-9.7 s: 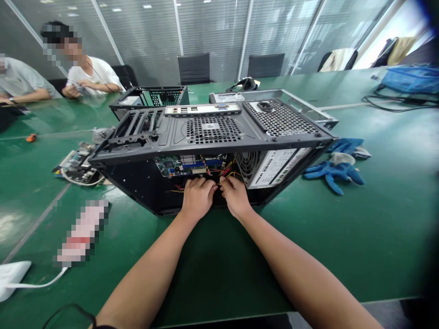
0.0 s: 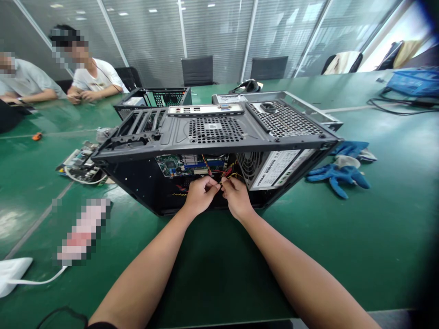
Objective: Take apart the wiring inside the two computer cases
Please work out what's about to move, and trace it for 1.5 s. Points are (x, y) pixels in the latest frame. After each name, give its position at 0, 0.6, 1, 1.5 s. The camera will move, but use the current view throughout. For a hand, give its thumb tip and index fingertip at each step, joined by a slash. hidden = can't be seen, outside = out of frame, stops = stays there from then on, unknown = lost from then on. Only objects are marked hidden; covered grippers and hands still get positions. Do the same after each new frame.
left hand: (219, 186)/(218, 189) (219, 185)/(217, 189) (213, 183)/(217, 183) (212, 174)/(211, 171)

